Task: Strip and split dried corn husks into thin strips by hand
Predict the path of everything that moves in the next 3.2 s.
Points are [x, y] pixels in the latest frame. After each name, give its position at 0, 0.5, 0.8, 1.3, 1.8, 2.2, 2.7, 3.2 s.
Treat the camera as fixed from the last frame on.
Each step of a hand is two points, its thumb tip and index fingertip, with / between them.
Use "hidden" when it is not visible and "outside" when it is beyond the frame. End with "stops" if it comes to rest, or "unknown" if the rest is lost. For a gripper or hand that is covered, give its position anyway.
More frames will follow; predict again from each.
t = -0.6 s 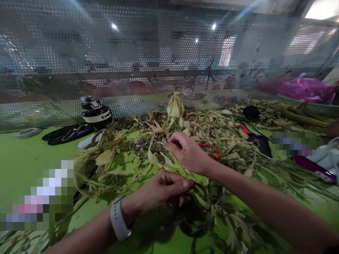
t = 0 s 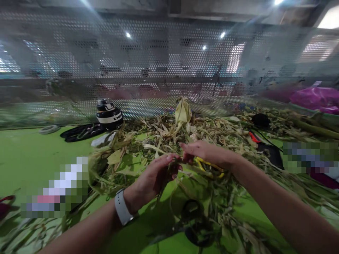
pale green corn husk strips: [178, 162] [176, 164] [166, 159] [172, 155] [168, 154] [172, 161] [174, 162] [181, 169]
left hand: [177, 160]/[178, 160] [179, 161]/[181, 163] [168, 149]/[168, 148] [170, 151]/[174, 149] [165, 150]/[171, 156] [170, 155]/[175, 165] [176, 159]/[183, 169] [184, 168]/[186, 178]
right hand: [180, 148]/[187, 164] [181, 145]/[185, 147] [169, 170]/[179, 169] [178, 153]/[183, 160] [177, 143]/[176, 149] [180, 143]/[185, 148] [175, 145]/[176, 156] [173, 152]/[176, 155]

